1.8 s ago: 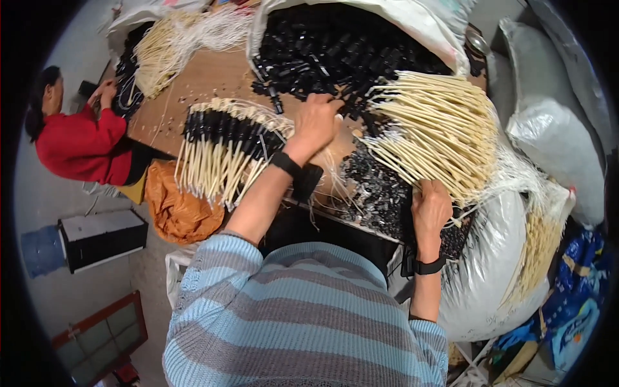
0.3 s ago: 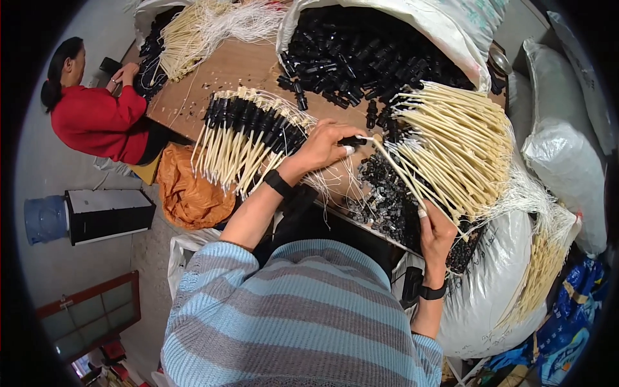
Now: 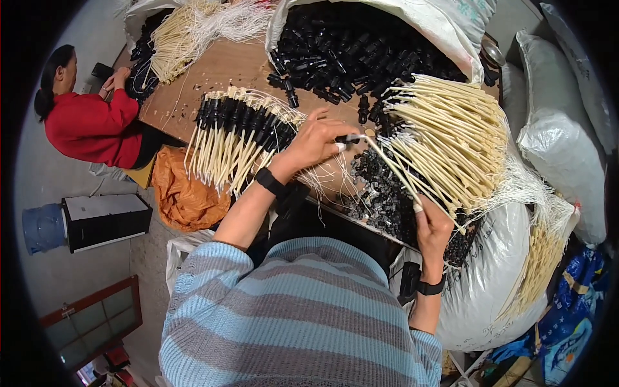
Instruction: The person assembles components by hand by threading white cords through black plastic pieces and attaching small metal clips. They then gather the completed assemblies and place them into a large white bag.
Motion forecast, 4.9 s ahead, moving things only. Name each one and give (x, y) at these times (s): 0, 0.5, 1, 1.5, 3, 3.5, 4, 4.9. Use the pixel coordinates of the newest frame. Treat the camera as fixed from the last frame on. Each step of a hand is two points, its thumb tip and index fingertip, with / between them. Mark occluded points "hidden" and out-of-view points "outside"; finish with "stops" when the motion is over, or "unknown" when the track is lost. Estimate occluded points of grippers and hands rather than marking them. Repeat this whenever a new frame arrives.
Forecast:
black plastic sleeve: (347, 139) (393, 182) (361, 164) (366, 176) (384, 190) (382, 187) stops
cream rod with white cord: (395, 171) (387, 164) (380, 158) (334, 170) (357, 184) hidden hidden hidden
left hand: (342, 149)/(357, 134) (376, 200)/(385, 193) (363, 177)/(366, 166) (351, 176)/(370, 168) (358, 139)/(368, 126) (387, 196)/(401, 195) (376, 183)/(382, 179) (367, 186)/(385, 174)
right hand: (415, 207)/(415, 197) (399, 191)/(400, 173) (372, 197)/(379, 190) (381, 188)/(381, 182) (392, 190)/(390, 187) (389, 192)/(385, 184) (387, 189)/(387, 180) (392, 193)/(388, 185)

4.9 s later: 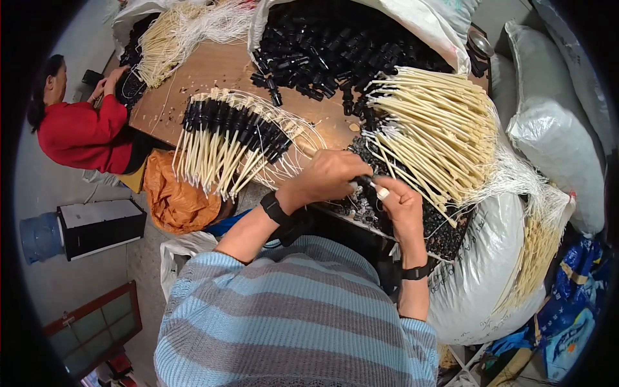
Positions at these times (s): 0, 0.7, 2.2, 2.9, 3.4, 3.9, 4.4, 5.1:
black plastic sleeve: (363, 181) (276, 128) hidden hidden hidden hidden hidden hidden
black plastic sleeve: hidden hidden (377, 188) (354, 163) (348, 170) (346, 180) (356, 191) hidden
cream rod with white cord: hidden hidden hidden (373, 156) (320, 166) (325, 180) (330, 193) hidden
left hand: (352, 183)/(369, 170) (273, 134)/(272, 119) (363, 190)/(377, 185) (355, 176)/(362, 169) (331, 172)/(349, 162) (346, 186)/(362, 168) (338, 152)/(346, 143) (362, 176)/(371, 174)
right hand: (378, 189)/(374, 181) (383, 159)/(387, 144) (382, 186)/(383, 174) (351, 192)/(358, 185) (368, 183)/(369, 177) (360, 188)/(360, 181) (367, 189)/(364, 184) (367, 180)/(364, 182)

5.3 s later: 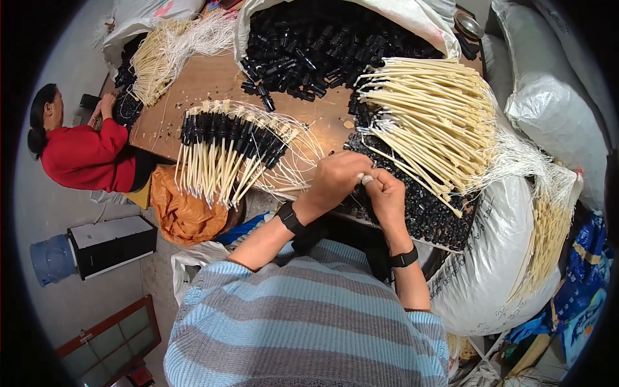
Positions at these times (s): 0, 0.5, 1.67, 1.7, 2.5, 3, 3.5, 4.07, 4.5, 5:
black plastic sleeve: hidden hidden (365, 177) (362, 176) (213, 122) hidden hidden hidden hidden hidden
cream rod with white cord: hidden hidden (375, 178) (373, 177) (198, 150) hidden hidden hidden hidden hidden
black plastic sleeve: hidden hidden hidden hidden hidden hidden (332, 128) (341, 146) (349, 160) (347, 170)
cream rod with white cord: hidden hidden hidden hidden hidden (395, 157) (381, 151) (372, 150) (366, 150) (317, 171)
left hand: (359, 169)/(368, 165) (354, 170)/(365, 165) (361, 188)/(375, 174) (357, 185)/(371, 172) (228, 134)/(219, 122) (341, 108)/(354, 99) (333, 134)/(337, 119) (353, 184)/(361, 176) (350, 170)/(355, 161) (336, 172)/(348, 163)
right hand: (364, 177)/(361, 179) (370, 176)/(369, 173) (391, 184)/(384, 171) (387, 188)/(381, 172) (343, 187)/(345, 171) (426, 185)/(427, 181) (407, 181)/(409, 173) (386, 181)/(390, 167) (353, 192)/(356, 179) (365, 180)/(365, 173)

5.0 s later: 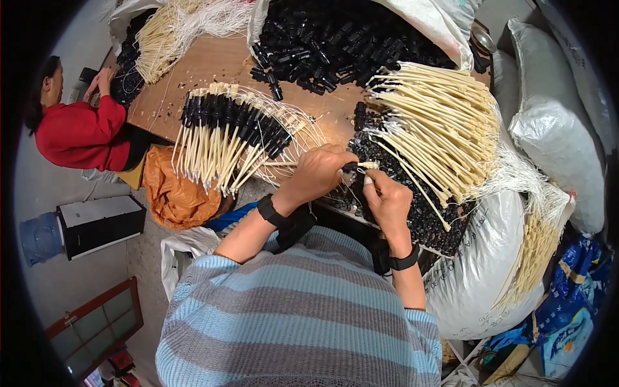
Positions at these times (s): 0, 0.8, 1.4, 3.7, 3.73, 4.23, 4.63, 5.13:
black plastic sleeve: (350, 167) (349, 184) (363, 182) (200, 98) (202, 101) hidden hidden hidden
cream rod with white cord: (319, 164) (330, 172) (337, 178) (199, 126) (199, 127) hidden hidden hidden
black plastic sleeve: hidden hidden hidden hidden hidden (371, 120) (346, 130) (347, 148)
cream rod with white cord: hidden hidden hidden hidden hidden (400, 162) (399, 166) (374, 173)
left hand: (339, 168)/(352, 161) (347, 180)/(352, 179) (334, 150)/(340, 140) (206, 107)/(198, 93) (204, 107)/(196, 93) (357, 125)/(363, 117) (339, 136)/(348, 122) (335, 153)/(355, 141)
right hand: (368, 179)/(368, 172) (359, 186)/(355, 179) (373, 181)/(371, 181) (361, 172)/(362, 154) (359, 174)/(360, 157) (424, 196)/(428, 194) (423, 196)/(427, 191) (384, 191)/(384, 179)

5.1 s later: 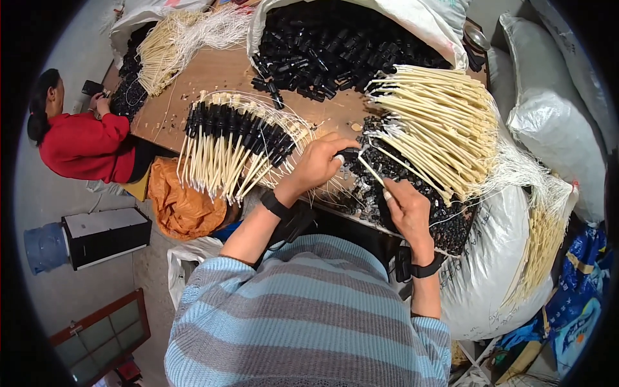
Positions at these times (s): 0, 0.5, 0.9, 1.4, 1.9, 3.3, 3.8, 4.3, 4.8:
black plastic sleeve: (348, 153) (348, 171) (324, 148) (349, 168) (356, 185) (371, 185) (368, 176) (364, 177) (360, 179)
cream rod with white cord: (376, 176) (372, 188) (330, 145) (319, 172) hidden (348, 187) (341, 185) (334, 183) (325, 180)
left hand: (337, 158)/(356, 146) (347, 165)/(356, 165) (332, 158)/(335, 149) (337, 175)/(350, 160) (342, 187)/(361, 174) (355, 172)/(362, 166) (367, 173)/(376, 159) (361, 173)/(365, 167) (352, 183)/(367, 168)
right hand: (387, 193)/(386, 182) (389, 199)/(397, 178) (425, 197)/(426, 199) (371, 182)/(371, 175) (362, 191)/(361, 180) (380, 180)/(380, 185) (373, 177)/(369, 175) (373, 181)/(373, 181) (382, 196)/(372, 177)

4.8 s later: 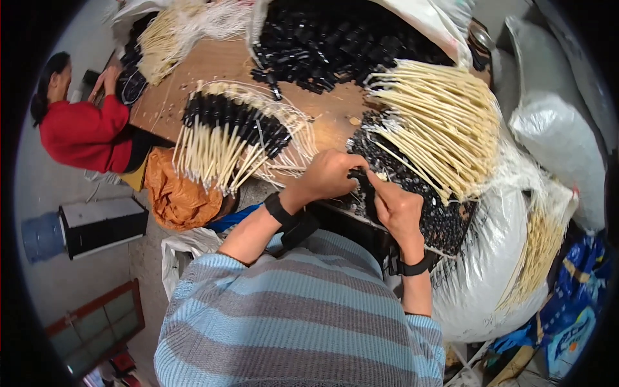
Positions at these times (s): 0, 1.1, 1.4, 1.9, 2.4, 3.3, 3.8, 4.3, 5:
black plastic sleeve: (359, 174) (195, 102) (208, 95) (203, 100) hidden hidden hidden hidden hidden
cream rod with white cord: (324, 174) (193, 129) (198, 124) (192, 128) hidden hidden hidden hidden hidden
left hand: (351, 178)/(367, 164) (196, 109)/(191, 99) (210, 105)/(205, 87) (206, 115)/(199, 93) (213, 108)/(206, 84) (201, 110)/(195, 91) (202, 109)/(195, 89) (203, 111)/(194, 90) (209, 107)/(203, 95)
right hand: (381, 193)/(371, 173) (271, 168)/(266, 159) (255, 84)/(254, 76) (238, 76)/(248, 76) (218, 77)/(215, 74) (220, 84)/(221, 84) (222, 79)/(224, 84) (225, 76)/(223, 79) (270, 105)/(272, 82)

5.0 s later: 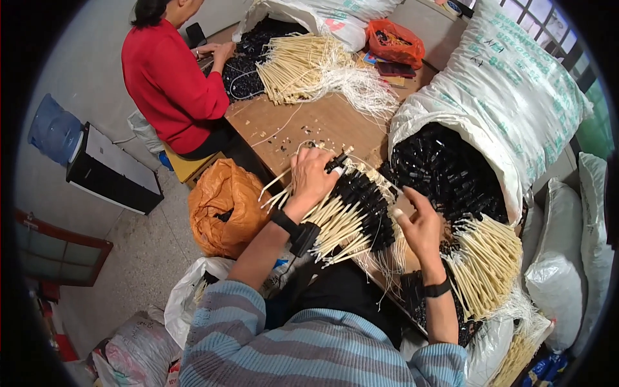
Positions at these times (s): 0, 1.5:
bundle of black and cream assemblies: (343, 208) (356, 180)
left hand: (332, 170)/(331, 154) (343, 190)/(320, 179)
right hand: (399, 209)/(406, 190) (348, 191)/(341, 192)

